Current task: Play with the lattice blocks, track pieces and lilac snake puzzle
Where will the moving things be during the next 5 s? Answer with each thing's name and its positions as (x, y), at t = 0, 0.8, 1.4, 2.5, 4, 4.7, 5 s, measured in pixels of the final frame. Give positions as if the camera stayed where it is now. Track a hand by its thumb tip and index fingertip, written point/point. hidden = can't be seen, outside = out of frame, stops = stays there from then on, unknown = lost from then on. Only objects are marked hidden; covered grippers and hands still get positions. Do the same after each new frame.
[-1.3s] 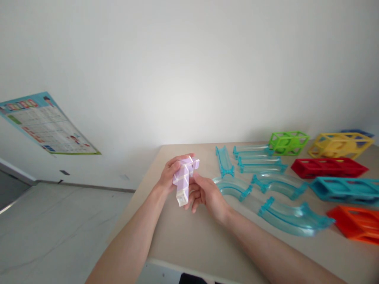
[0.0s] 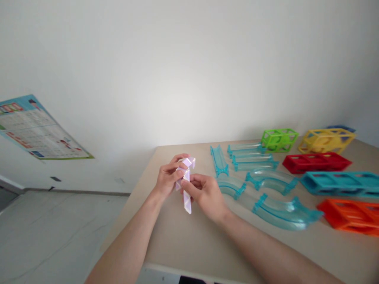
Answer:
lilac snake puzzle: (186, 180) (187, 174) (186, 181) (180, 156) (179, 150) (173, 154) (169, 158)
left hand: (184, 172)/(186, 171) (186, 170)/(187, 170) (180, 172)/(182, 171) (187, 176)/(187, 166) (182, 167)/(183, 159) (179, 166)/(179, 152) (182, 168)/(174, 146)
right hand: (181, 181)/(183, 190) (186, 178)/(189, 190) (187, 177)/(181, 189) (192, 177)/(194, 174) (193, 173)/(191, 168) (189, 175)/(186, 173) (189, 175)/(186, 180)

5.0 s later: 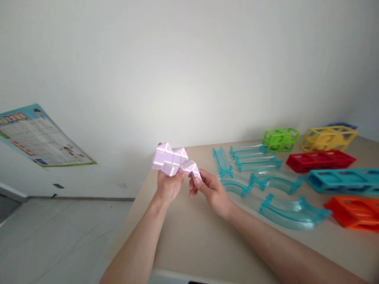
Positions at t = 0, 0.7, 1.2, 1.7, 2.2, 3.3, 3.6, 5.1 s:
lilac snake puzzle: (174, 162) (184, 156) (188, 160) (190, 160) (175, 166) (168, 169) (187, 154) (190, 197)
left hand: (187, 171)/(178, 149) (187, 165)/(186, 157) (186, 166)/(193, 163) (188, 168)/(193, 162) (181, 172)/(188, 155) (185, 172)/(190, 171) (191, 171)/(191, 170) (191, 171)/(197, 168)
right hand: (194, 177)/(191, 183) (197, 176)/(195, 166) (190, 181)/(188, 176) (190, 184)/(189, 179) (201, 166)/(200, 178) (194, 172)/(195, 184) (197, 168)/(197, 183) (201, 167)/(200, 168)

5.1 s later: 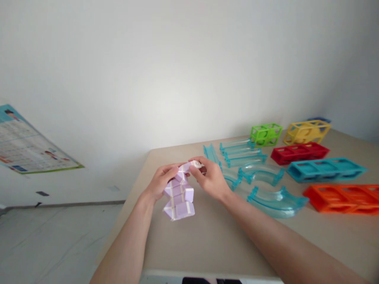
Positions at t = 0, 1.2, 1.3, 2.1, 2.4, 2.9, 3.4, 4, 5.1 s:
lilac snake puzzle: (180, 195) (187, 191) (189, 196) (189, 193) (188, 195) (189, 192) (189, 184) (178, 171) (172, 176)
left hand: (180, 169)/(188, 165) (186, 174)/(187, 161) (188, 176)/(188, 164) (184, 178)/(186, 165) (183, 178)/(185, 165) (184, 177)/(185, 164) (185, 171)/(182, 158) (160, 155)/(172, 156) (153, 156)/(167, 162)
right hand: (191, 165)/(190, 166) (192, 166)/(195, 176) (192, 167)/(196, 177) (194, 160)/(196, 179) (193, 159)/(197, 182) (193, 164)/(200, 177) (193, 162)/(194, 175) (192, 173)/(190, 162) (184, 181)/(188, 164)

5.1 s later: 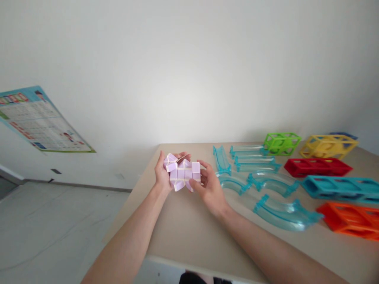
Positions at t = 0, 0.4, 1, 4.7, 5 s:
lilac snake puzzle: (182, 172) (179, 174) (183, 168) (235, 223) (235, 223)
left hand: (165, 151)/(178, 158) (177, 153)/(188, 154) (170, 150)/(182, 151) (187, 163)/(188, 163) (200, 164)/(199, 161)
right hand: (193, 179)/(198, 162) (183, 191)/(176, 182) (191, 182)/(187, 166) unknown

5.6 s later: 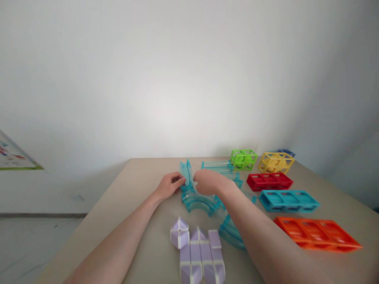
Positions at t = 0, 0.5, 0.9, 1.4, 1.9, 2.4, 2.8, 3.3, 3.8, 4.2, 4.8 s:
straight clear blue track: (188, 177) (181, 175) (183, 175) (177, 173) (166, 172) stops
straight clear blue track: (185, 178) (177, 178) (170, 173) (165, 168) (162, 165) (164, 166) (164, 166) (160, 168) (151, 164) stops
straight clear blue track: (217, 167) (217, 167) (217, 167) (217, 167) (217, 167) (217, 167) (217, 167) (217, 167) (215, 170) (202, 153) (169, 162)
curved clear blue track: (200, 202) (200, 202) (200, 202) (200, 202) (196, 201) (186, 172) (177, 161) (179, 165) (174, 166) stops
left hand: (187, 181)/(184, 185) (178, 185)/(180, 177) (171, 181)/(171, 170) (174, 176)/(175, 166) (173, 175)/(178, 174) (170, 177)/(175, 170) (178, 177)/(177, 170) (157, 169)/(160, 162) (168, 171)/(165, 165) (172, 174)/(166, 161) (171, 172)/(171, 168)
right hand: (200, 186)/(195, 186) (189, 183)/(181, 179) (193, 186)/(185, 179) (185, 184)/(178, 171) (204, 209)/(202, 199) (189, 176)/(193, 182) (182, 163)/(181, 170) (179, 163)/(184, 170) (201, 158)/(203, 154) (193, 152)/(196, 151) unknown

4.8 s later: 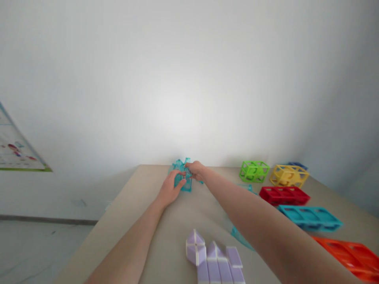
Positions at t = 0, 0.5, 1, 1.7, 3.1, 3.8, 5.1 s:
straight clear blue track: (247, 189) (247, 189) (247, 189) (186, 165) (186, 172) hidden hidden
curved clear blue track: (259, 214) (259, 214) (259, 214) (259, 214) (250, 215) (206, 181) (218, 158)
wide curved clear blue track: (242, 238) (242, 238) (242, 238) (242, 238) (259, 239) (198, 186) (189, 158)
left hand: (184, 180)/(183, 175) (182, 180)/(182, 176) (183, 181)/(183, 174) (185, 181)/(186, 168) (187, 182)/(186, 173) (189, 187)/(188, 168) (190, 154)/(188, 147)

